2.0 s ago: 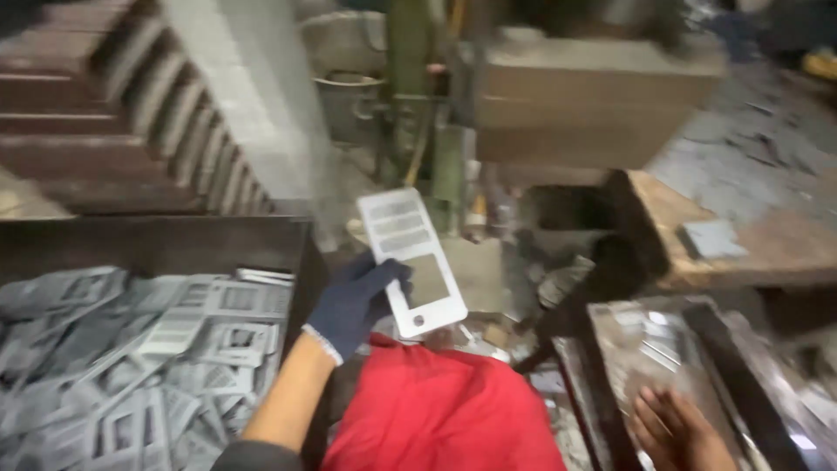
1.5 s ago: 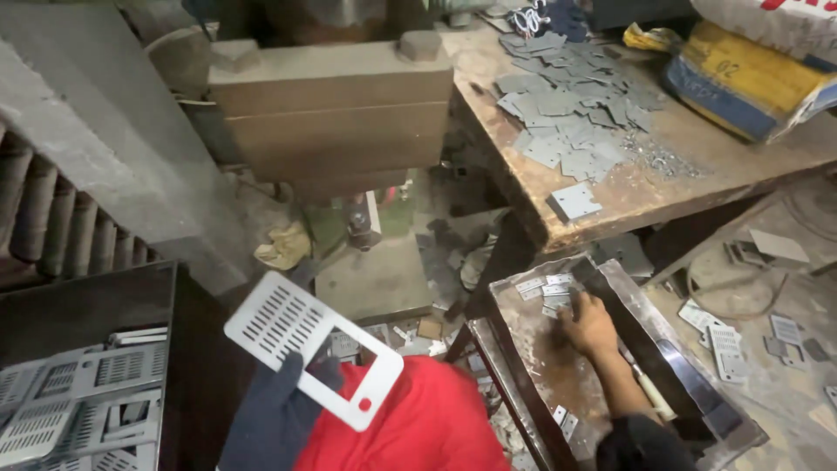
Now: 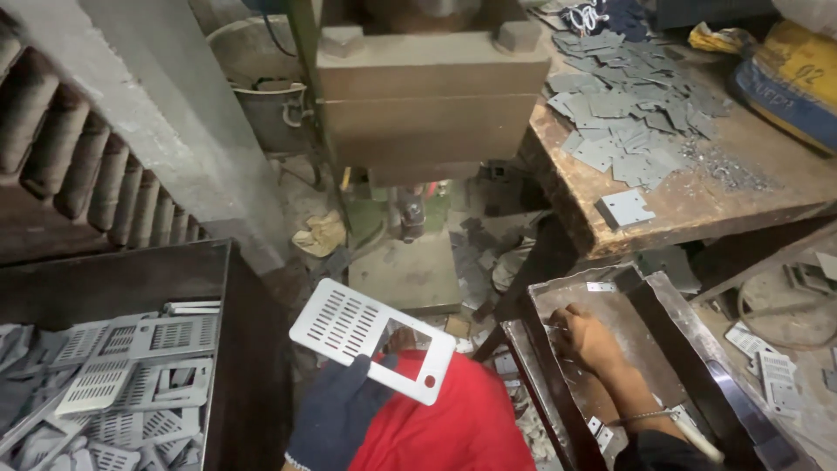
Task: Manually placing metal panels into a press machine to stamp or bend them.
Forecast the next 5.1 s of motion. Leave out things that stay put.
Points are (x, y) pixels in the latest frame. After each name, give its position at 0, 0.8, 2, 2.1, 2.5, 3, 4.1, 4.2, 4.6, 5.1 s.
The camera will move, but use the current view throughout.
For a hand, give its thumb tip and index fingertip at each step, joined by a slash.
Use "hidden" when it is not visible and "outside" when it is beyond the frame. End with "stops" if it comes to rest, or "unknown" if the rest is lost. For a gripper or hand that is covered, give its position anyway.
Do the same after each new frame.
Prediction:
slotted grey metal panel: (373, 340) (392, 370) (411, 387) (411, 386) (396, 382) (395, 385) (377, 274) (373, 242) (390, 176) (397, 176)
small metal hinge: hidden (486, 365) (424, 420) (426, 418) (418, 404) (417, 400) (423, 290) (416, 255) (423, 188) (434, 190)
left hand: (356, 362)/(364, 341) (387, 394)/(391, 369) (409, 424)/(414, 408) (408, 423)/(414, 406) (394, 414)/(395, 398) (382, 408)/(387, 397) (364, 317)/(375, 285) (357, 278)/(365, 252) (372, 191)/(378, 193) (368, 214)/(374, 198)
right hand: (555, 337)/(555, 319) (488, 365)/(491, 352) (437, 426)/(431, 410) (437, 425)/(429, 410) (458, 414)/(469, 398) (451, 416)/(450, 413) (490, 317)/(474, 304) (482, 279)/(467, 273) (482, 195)/(478, 193) (486, 199)/(481, 204)

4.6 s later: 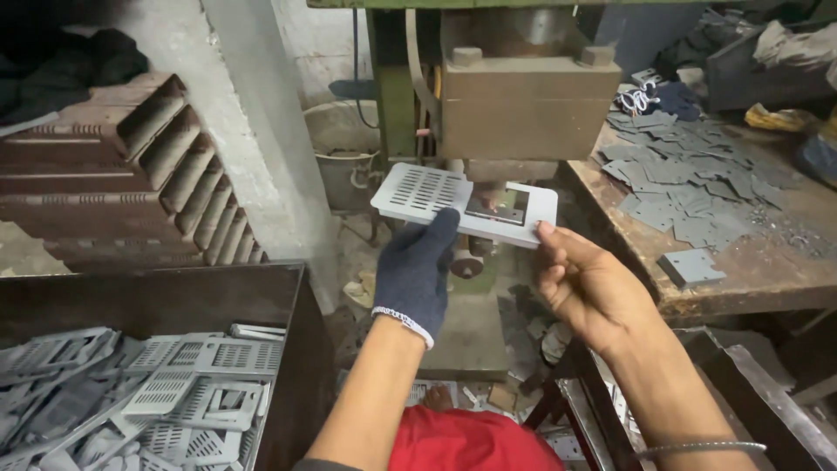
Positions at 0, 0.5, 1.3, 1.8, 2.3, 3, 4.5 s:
slotted grey metal panel: (464, 204) (470, 206) (473, 206) (481, 206) (483, 214) (450, 201) (404, 401)
small metal hinge: (494, 217) (504, 221) (506, 221) (506, 222) hidden hidden (385, 425)
small square grey metal plate: (694, 266) (694, 266) (694, 266) (694, 266) (694, 266) (694, 266) (544, 295)
left hand: (448, 216)/(452, 219) (439, 241)/(446, 225) (429, 226)/(433, 210) (429, 205)/(440, 201) (444, 238)/(454, 216) (402, 198)/(414, 195) (390, 448)/(403, 435)
right hand: (550, 227)/(546, 226) (554, 229)/(549, 234) (558, 232)/(553, 234) (562, 240)/(557, 242) (569, 245)/(560, 246) (527, 236)/(521, 239) (554, 329)/(591, 281)

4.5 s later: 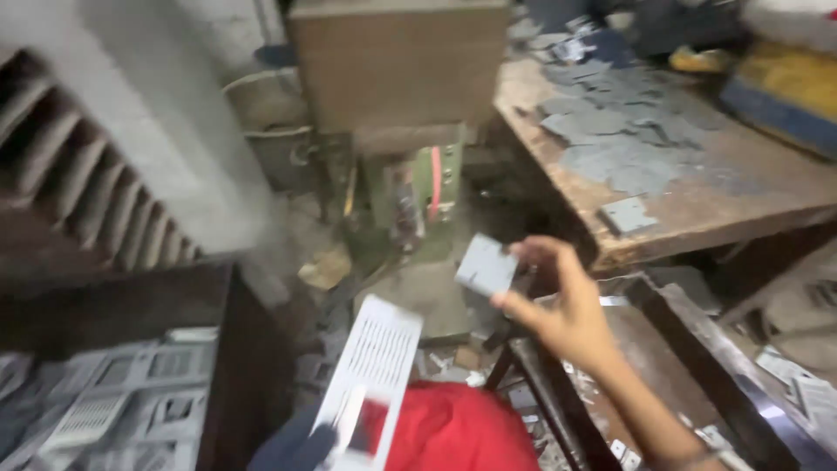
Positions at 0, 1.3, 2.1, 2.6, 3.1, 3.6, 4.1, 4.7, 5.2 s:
slotted grey metal panel: (368, 386) (417, 331) (415, 333) (436, 320) (457, 269) (416, 210) (422, 219) (422, 217) (417, 198)
small metal hinge: (351, 413) (388, 352) (386, 353) (406, 343) (428, 291) (386, 220) (389, 223) (390, 220) (386, 210)
small square grey metal plate: (487, 266) (417, 362) (415, 364) (435, 355) (462, 304) (418, 225) (423, 227) (424, 223) (418, 213)
left hand: (358, 435)/(371, 419) (393, 382)/(408, 348) (390, 385)/(409, 354) (412, 375)/(422, 341) (428, 330)/(451, 301) (400, 248)/(413, 246) (399, 253)/(419, 244) (399, 249)/(420, 241) (399, 238)/(414, 226)
right hand: (499, 299)/(530, 246) (454, 333)/(446, 319) (452, 335)/(445, 318) (474, 326)/(468, 309) (505, 271)/(498, 255) (454, 190)/(441, 185) (456, 189)/(453, 184) (457, 187)/(458, 183) (454, 179)/(442, 178)

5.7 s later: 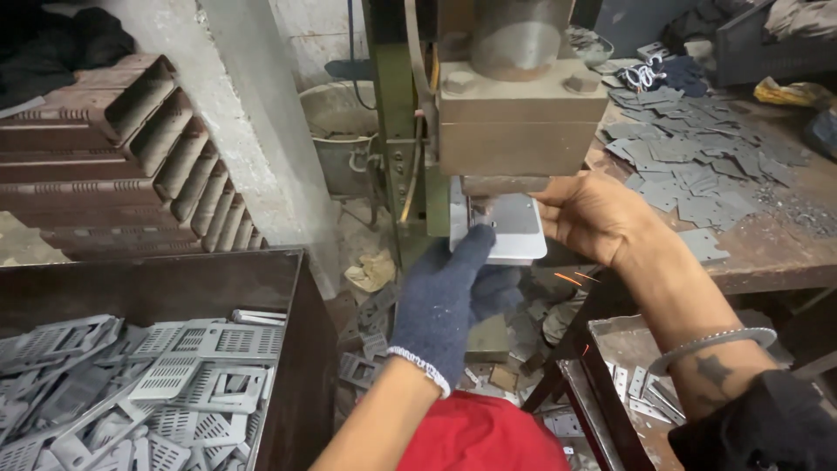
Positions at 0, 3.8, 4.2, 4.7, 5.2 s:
slotted grey metal panel: hidden (301, 333) (441, 365) (404, 348) (454, 386)
left hand: (481, 235)/(491, 233) (276, 431)/(286, 407) (370, 405)/(389, 381) (398, 383)/(406, 360) (452, 429)/(443, 381)
right hand: (530, 184)/(519, 176) (466, 377)/(441, 367) (456, 347)/(447, 339) (583, 331)/(570, 326) outside/(697, 466)

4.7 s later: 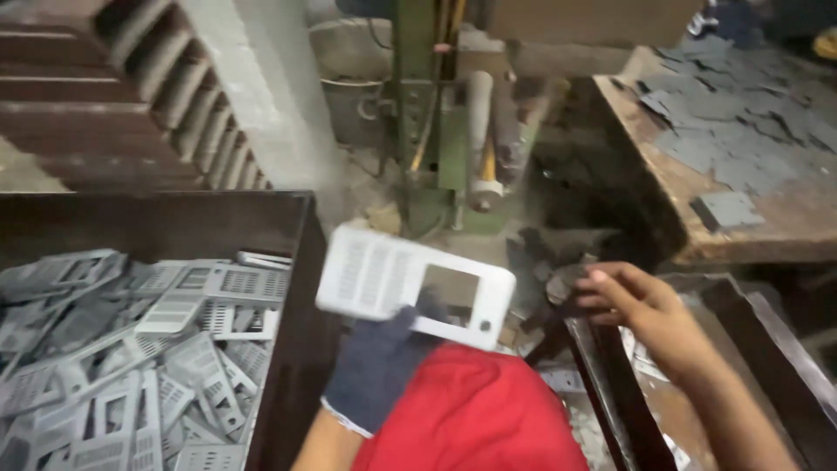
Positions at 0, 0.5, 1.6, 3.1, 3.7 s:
slotted grey metal panel: (416, 287) (464, 327) (479, 355) (478, 354) (467, 342)
left hand: (408, 319)/(417, 298) (459, 367)/(452, 322) (478, 391)/(480, 361) (474, 398)/(488, 386) (466, 370)/(463, 345)
right hand: (602, 279)/(587, 274) (684, 438)/(697, 416) (632, 362)/(640, 344) (512, 381)/(516, 365) (523, 368)/(526, 361)

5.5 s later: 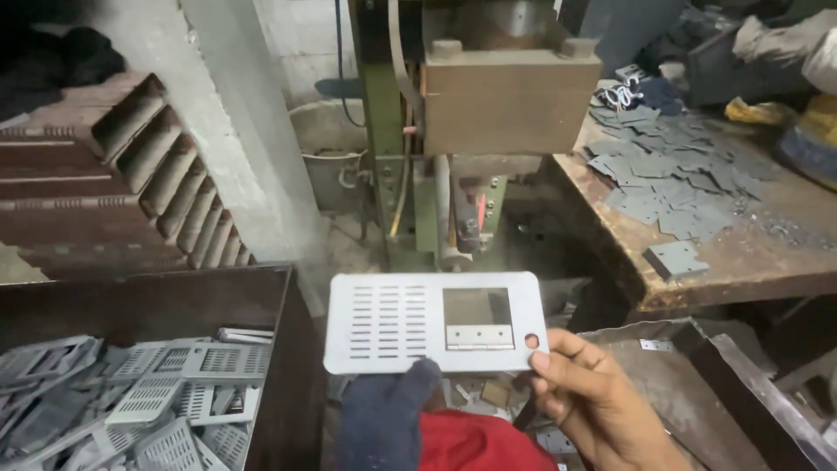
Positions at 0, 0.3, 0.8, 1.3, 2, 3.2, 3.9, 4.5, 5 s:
slotted grey metal panel: (435, 322) (437, 239) (448, 204) (450, 206) (466, 207) (417, 211) (392, 247) outside (464, 370)
small metal hinge: (479, 336) (478, 251) (486, 212) (488, 214) (503, 215) (447, 219) hidden hidden (442, 385)
small square grey metal plate: (679, 258) (679, 258) (679, 258) (679, 258) (679, 258) (679, 258) (679, 258) (697, 265) (484, 368)
right hand: (540, 357)/(530, 347) (543, 269)/(532, 265) (539, 217)/(545, 222) (547, 218)/(545, 225) (564, 221)/(565, 225) (578, 291)/(578, 293) (701, 277)/(739, 282) (674, 281)/(731, 266) (498, 406)/(524, 338)

